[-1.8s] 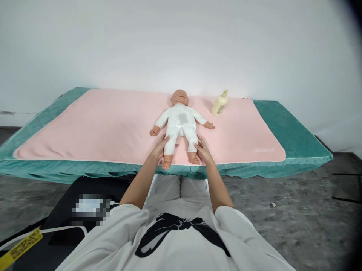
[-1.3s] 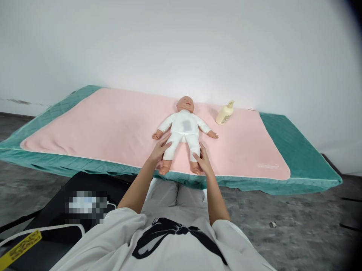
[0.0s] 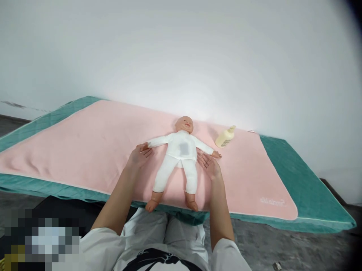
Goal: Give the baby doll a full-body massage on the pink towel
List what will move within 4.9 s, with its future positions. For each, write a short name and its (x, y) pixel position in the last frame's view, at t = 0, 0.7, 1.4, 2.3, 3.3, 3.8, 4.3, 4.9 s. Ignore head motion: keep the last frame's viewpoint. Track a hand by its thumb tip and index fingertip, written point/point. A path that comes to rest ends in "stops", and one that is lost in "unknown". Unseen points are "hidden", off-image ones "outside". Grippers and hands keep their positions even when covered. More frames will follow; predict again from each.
left hand: (145, 146)/(146, 144) (146, 139)/(147, 137) (179, 115)/(180, 122) (184, 116)/(182, 116) (182, 119)/(180, 117) (180, 119)/(180, 116) (181, 116)/(180, 117) (184, 119)/(181, 117)
right hand: (210, 156)/(206, 154) (209, 154)/(206, 153) (193, 118)/(188, 122) unknown

